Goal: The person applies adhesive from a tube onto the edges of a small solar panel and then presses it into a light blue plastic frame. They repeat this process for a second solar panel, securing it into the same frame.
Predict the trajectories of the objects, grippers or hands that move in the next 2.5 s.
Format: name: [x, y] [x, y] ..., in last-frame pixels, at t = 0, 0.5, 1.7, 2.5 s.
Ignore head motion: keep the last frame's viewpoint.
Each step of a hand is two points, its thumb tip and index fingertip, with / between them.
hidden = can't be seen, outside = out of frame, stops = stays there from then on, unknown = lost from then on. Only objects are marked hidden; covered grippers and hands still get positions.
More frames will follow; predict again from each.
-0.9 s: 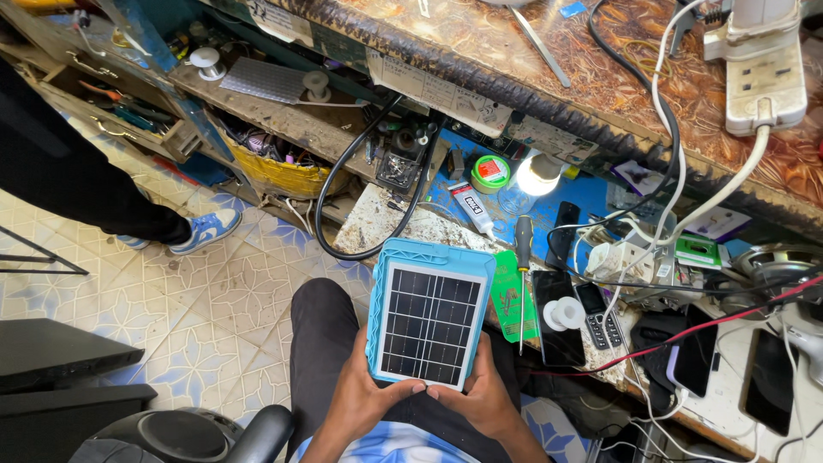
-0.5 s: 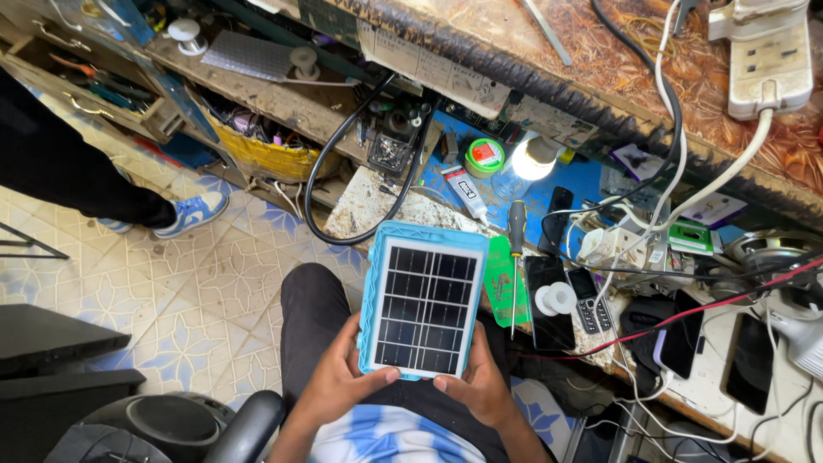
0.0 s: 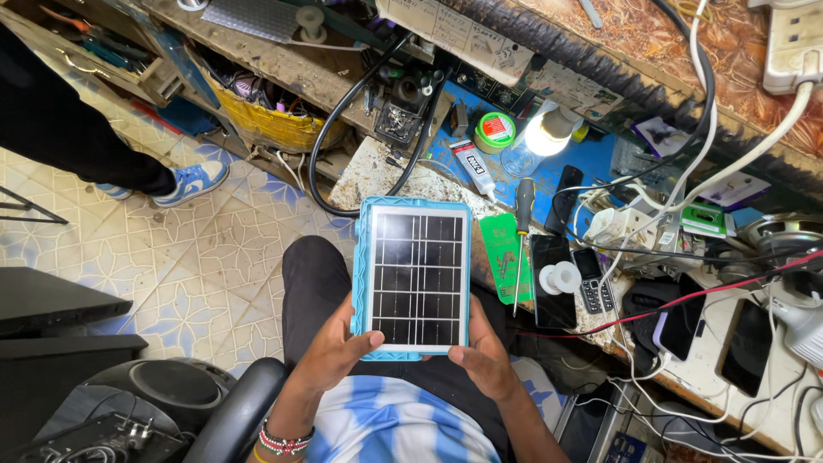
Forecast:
solar panel in light blue plastic frame: [413, 279] [413, 266] [430, 264] [451, 269]
left hand: [380, 333]/[388, 279] [393, 337]/[377, 276] [361, 305]/[377, 266] [405, 361]/[393, 288]
right hand: [453, 347]/[443, 290] [450, 343]/[456, 277] [471, 347]/[469, 280] [482, 363]/[487, 285]

